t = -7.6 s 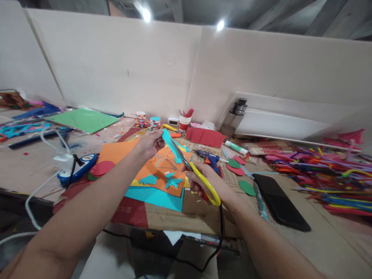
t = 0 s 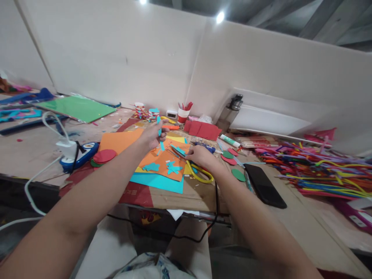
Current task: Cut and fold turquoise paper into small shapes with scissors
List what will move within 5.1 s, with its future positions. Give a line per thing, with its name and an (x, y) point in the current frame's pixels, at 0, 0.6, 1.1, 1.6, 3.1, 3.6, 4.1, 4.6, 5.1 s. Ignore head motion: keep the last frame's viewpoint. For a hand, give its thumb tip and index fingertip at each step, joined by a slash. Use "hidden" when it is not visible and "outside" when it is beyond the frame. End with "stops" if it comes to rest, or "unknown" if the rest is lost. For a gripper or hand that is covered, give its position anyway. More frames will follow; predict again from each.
turquoise paper strip: (160, 134) (169, 136) (177, 144) (194, 138) (196, 139) (196, 142) (189, 150) (175, 129) (176, 127)
turquoise paper strip: (181, 151) (193, 138) (182, 140) (204, 142) (212, 143) (211, 147) (202, 154) (196, 141) (190, 142)
left hand: (165, 121)/(167, 122) (179, 122)/(180, 130) (186, 135)/(190, 137) (194, 149)/(200, 142) (194, 151)/(190, 155) (193, 154)/(191, 156) (192, 152)/(186, 153) (181, 133)/(181, 134) (187, 138)/(181, 138)
right hand: (186, 158)/(188, 159) (187, 144)/(189, 148) (183, 147)/(185, 150) (191, 139)/(191, 142) (199, 136)/(199, 138) (201, 133)/(202, 138) (194, 137)/(195, 141) (188, 143)/(191, 146) (187, 143)/(189, 147)

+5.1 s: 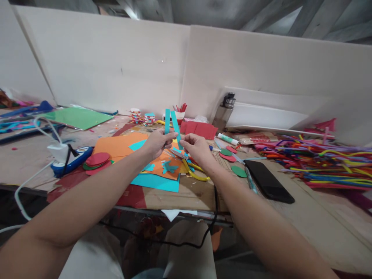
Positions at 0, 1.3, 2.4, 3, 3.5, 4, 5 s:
yellow-handled scissors: (188, 164) hidden (185, 146) stops
turquoise paper strip: (167, 124) (157, 114) stops
turquoise paper strip: (177, 129) (164, 122) stops
left hand: (180, 133)/(174, 134) (165, 123)/(161, 125) stops

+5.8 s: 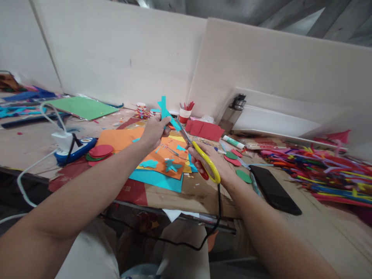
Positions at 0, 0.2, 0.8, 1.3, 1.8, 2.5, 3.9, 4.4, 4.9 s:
left hand: (173, 118)/(168, 121) (173, 118)/(168, 121) (175, 119)/(170, 123) (176, 120)/(171, 123) (175, 120)/(172, 123) (174, 121)/(172, 124) (174, 120)/(171, 123) (176, 122)/(172, 125) (178, 123)/(173, 126)

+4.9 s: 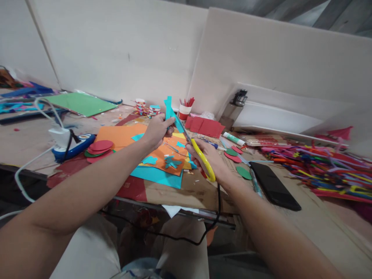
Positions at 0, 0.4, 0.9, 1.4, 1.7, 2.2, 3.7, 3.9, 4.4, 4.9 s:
turquoise paper strip: (176, 120) (176, 121) (174, 120) (177, 123) (178, 124) (179, 125) (180, 129) stops

